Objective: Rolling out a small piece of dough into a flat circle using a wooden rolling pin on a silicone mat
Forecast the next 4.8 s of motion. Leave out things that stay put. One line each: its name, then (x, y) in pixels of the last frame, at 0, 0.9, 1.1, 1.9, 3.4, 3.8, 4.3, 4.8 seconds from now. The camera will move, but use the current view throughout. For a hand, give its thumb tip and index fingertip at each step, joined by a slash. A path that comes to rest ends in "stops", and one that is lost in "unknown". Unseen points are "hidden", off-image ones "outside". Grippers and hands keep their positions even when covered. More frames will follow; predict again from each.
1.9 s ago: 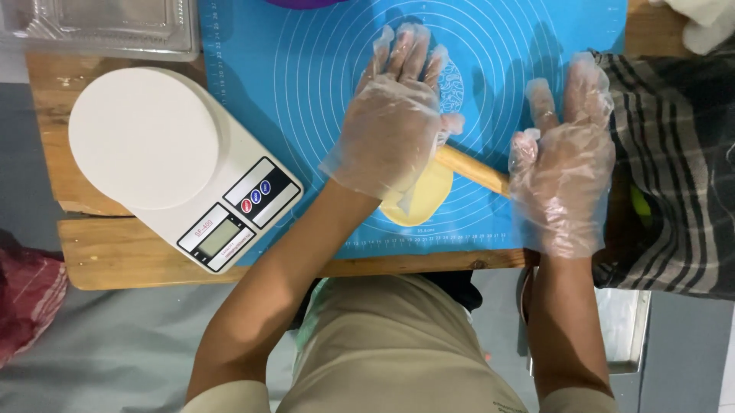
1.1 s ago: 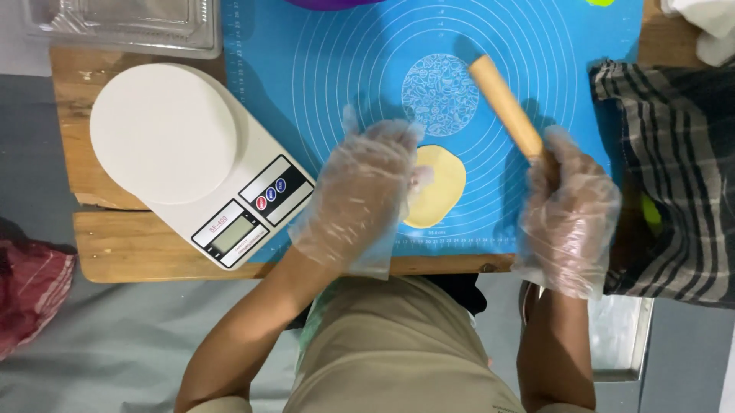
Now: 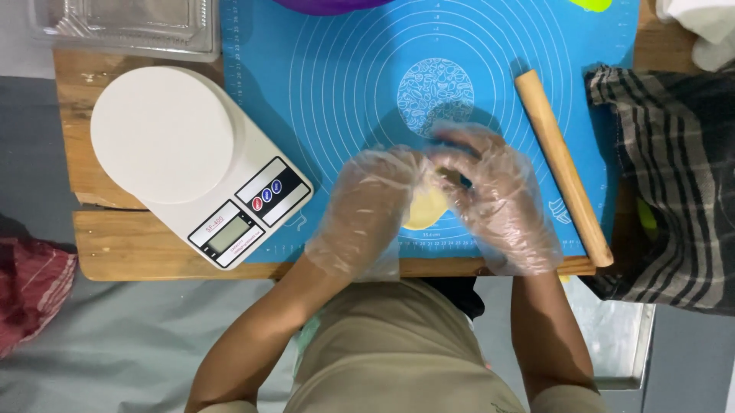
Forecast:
wooden rolling pin: (563, 168) (563, 168) (563, 168) (480, 193) (462, 166) (451, 188) (449, 213) (447, 193)
left hand: (409, 182)/(408, 181) (421, 183)/(425, 174) (436, 215)/(438, 183) (407, 222)/(396, 213) (430, 149)/(400, 76) (417, 199)/(396, 127) (414, 254)/(391, 187) (416, 202)/(398, 133)
right hand: (434, 170)/(429, 154) (462, 192)/(465, 179) (488, 177)/(493, 159) (513, 209)/(507, 193) (510, 133)/(529, 72) (506, 175)/(521, 118) (491, 225)/(515, 170) (500, 178)/(518, 124)

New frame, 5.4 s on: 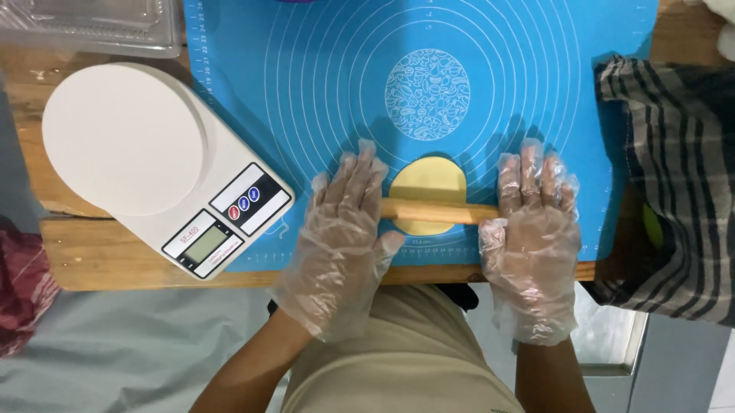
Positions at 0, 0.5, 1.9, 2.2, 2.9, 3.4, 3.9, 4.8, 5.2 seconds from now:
wooden rolling pin: (440, 212) (442, 196) (438, 204) (439, 222) (441, 221) (444, 200) (449, 172) (441, 199) (444, 221)
left hand: (405, 237)/(379, 161) (405, 182)/(387, 114) (409, 212)/(382, 138) (404, 270)/(379, 187) (405, 255)/(381, 181) (408, 215)/(387, 140) (416, 144)/(387, 65) (406, 213)/(377, 137) (407, 260)/(381, 184)
right hand: (486, 217)/(509, 153) (490, 188)/(515, 127) (498, 196)/(516, 132) (496, 230)/(516, 168) (497, 221)/(507, 160) (511, 187)/(516, 125) (508, 129)/(522, 61) (504, 182)/(511, 123) (501, 224)/(518, 162)

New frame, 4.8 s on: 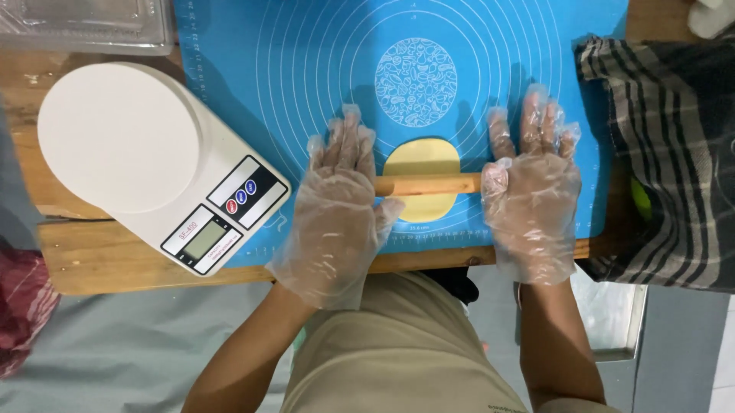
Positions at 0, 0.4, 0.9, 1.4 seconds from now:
wooden rolling pin: (433, 184) (437, 204) (438, 226) (444, 247)
left hand: (399, 201)/(367, 128) (403, 244)/(373, 172) (386, 282)/(375, 213) (365, 166)/(368, 149)
right hand: (492, 162)/(495, 105) (492, 204)/(505, 144) (496, 233)/(500, 190) (499, 239)/(490, 221)

